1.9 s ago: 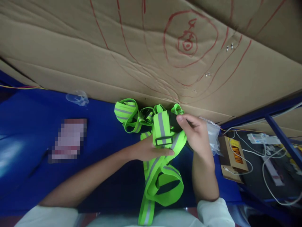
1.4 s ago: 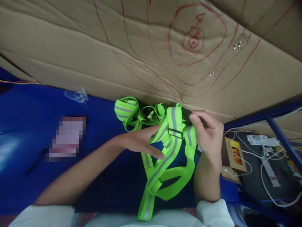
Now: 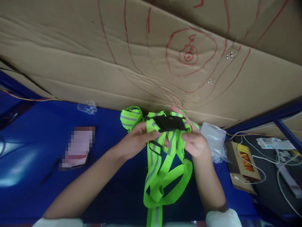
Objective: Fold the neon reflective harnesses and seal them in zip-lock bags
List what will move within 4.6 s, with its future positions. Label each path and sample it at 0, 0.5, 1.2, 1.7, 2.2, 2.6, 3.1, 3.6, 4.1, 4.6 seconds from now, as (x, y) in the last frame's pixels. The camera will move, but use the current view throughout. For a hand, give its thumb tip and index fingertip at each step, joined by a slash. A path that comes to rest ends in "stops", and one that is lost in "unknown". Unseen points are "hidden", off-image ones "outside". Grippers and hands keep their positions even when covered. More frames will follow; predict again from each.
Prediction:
neon green reflective harness: (168, 144) (164, 146) (164, 152) (159, 154) (161, 151) (164, 145) (162, 143) (165, 140) (158, 132) (162, 134)
left hand: (164, 134)/(168, 135) (158, 128)/(159, 136) (168, 150)/(171, 125) (167, 139)/(166, 137) (170, 144)/(168, 134) (163, 131)/(172, 131) (168, 140)/(170, 130) (172, 141)/(174, 137) (159, 123)/(159, 113) (166, 140)/(161, 116)
right hand: (179, 136)/(172, 109) (171, 134)/(168, 135) (167, 139)/(164, 129) (170, 140)/(167, 118) (164, 141)/(167, 124) (178, 131)/(165, 127) (178, 137)/(178, 108) (170, 131)/(170, 119) (164, 137)/(163, 115) (163, 132)/(166, 120)

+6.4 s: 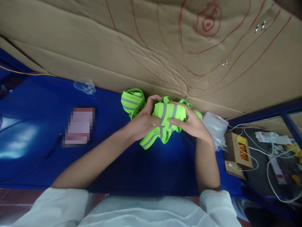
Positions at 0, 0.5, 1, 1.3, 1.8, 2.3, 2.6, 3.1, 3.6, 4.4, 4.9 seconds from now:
neon green reflective harness: (168, 117) (172, 114) (170, 116) (173, 115) (168, 120) (171, 122) (171, 116) (174, 111) (163, 112) (185, 152) hidden
left hand: (161, 126)/(160, 101) (170, 126)/(171, 105) (176, 127)/(174, 119) (174, 126)/(179, 119) (166, 122)/(165, 98) (167, 139)/(175, 110) (167, 131)/(166, 88) (168, 108)/(177, 110) (155, 111)/(155, 99) (171, 149)/(171, 129) (211, 143)/(218, 137)
right hand: (168, 120)/(170, 102) (173, 114)/(175, 106) (173, 110)/(174, 101) (177, 111)/(181, 99) (186, 138)/(177, 107) (167, 136)/(167, 102) (166, 127)/(168, 113) (171, 114)/(175, 103) (163, 137)/(167, 97) (191, 151)/(187, 135) unknown

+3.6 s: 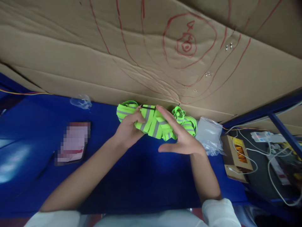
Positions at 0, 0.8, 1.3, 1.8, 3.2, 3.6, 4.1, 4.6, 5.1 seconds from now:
neon green reflective harness: (155, 122) (180, 159) hidden hidden (163, 159) (165, 159) (166, 158) (167, 158) (171, 158)
clear zip-lock bag: hidden hidden (211, 135) (178, 159) (131, 148) (132, 152) (132, 154) (132, 157) (134, 158)
left hand: (147, 122)/(148, 110) (166, 158)/(165, 137) (206, 147)/(213, 141) (157, 166)/(165, 164) (156, 170)/(165, 142) (157, 172)/(165, 144) (161, 170)/(170, 148) (163, 166)/(173, 148) (165, 171)/(180, 151)
right hand: (156, 147)/(156, 108) (186, 157)/(182, 142) unknown

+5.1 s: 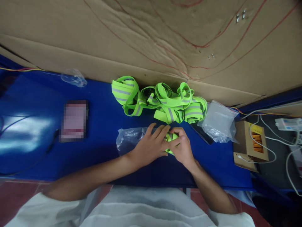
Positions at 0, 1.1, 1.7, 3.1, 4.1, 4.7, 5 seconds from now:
neon green reflective harness: (172, 142) (170, 144) (165, 142) (171, 132) (148, 133) (141, 152) (143, 158)
clear zip-lock bag: (132, 140) (137, 133) (133, 131) (136, 125) (145, 133) (144, 151) (146, 153)
left hand: (166, 154)/(182, 136) (160, 156)/(172, 131) (160, 152)/(171, 127) (168, 144)/(182, 117) (174, 147)/(195, 137) (162, 137)/(161, 130) (156, 142)/(158, 127)
right hand: (169, 140)/(171, 134) (168, 136)/(171, 135) (167, 143)/(172, 131) (172, 136)/(172, 132) (169, 141)/(169, 143) (159, 167)/(157, 156) (167, 144)/(166, 144)

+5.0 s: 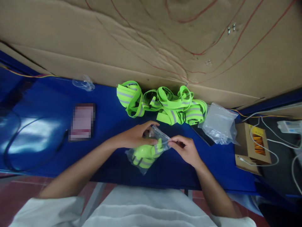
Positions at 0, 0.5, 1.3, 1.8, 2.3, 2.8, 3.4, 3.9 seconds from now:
neon green reflective harness: (145, 156) (141, 151) (142, 149) (147, 150) (149, 152) (150, 153) (149, 156) (147, 161)
clear zip-lock bag: (148, 151) (142, 147) (143, 144) (147, 145) (149, 147) (150, 148) (149, 152) (147, 158)
left hand: (158, 141)/(160, 127) (152, 130)/(155, 129) (153, 131)/(156, 131) (155, 130)/(158, 131) (157, 133)/(161, 133) (160, 136)/(163, 135) (159, 137)/(163, 141) (158, 141)/(160, 145)
right hand: (168, 143)/(168, 143) (168, 147)/(166, 145) (168, 140)/(170, 141) (169, 142)/(169, 143) (165, 141)/(166, 141) (164, 140)/(166, 142) (163, 141)/(164, 144) (161, 144)/(161, 147)

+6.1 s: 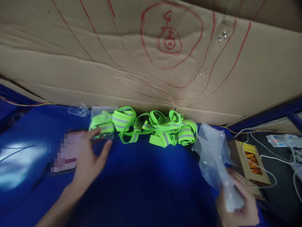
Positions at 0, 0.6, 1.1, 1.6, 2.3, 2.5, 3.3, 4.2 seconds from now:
neon green reflective harness: (102, 124) (90, 128) stops
clear zip-lock bag: (102, 122) (86, 127) stops
stack of clear zip-lock bags: (216, 161) (206, 154) (206, 153) (192, 161) stops
neon green reflective harness: (126, 122) (126, 122) (126, 121) (120, 120) (134, 148) (137, 148) (139, 140) (137, 132)
left hand: (112, 143)/(101, 129) (123, 138)/(132, 129) (120, 131)/(128, 110) (120, 138)/(122, 102) (111, 133)/(142, 129) (118, 127)/(145, 127) (145, 148)/(145, 106) (138, 120)/(138, 108)
right hand: (221, 181)/(226, 176) (206, 171)/(205, 161) (189, 174)/(184, 164) (147, 171)/(134, 160) (145, 137)/(122, 116) (148, 136)/(124, 116) (153, 120)/(152, 117) (147, 141)/(156, 101)

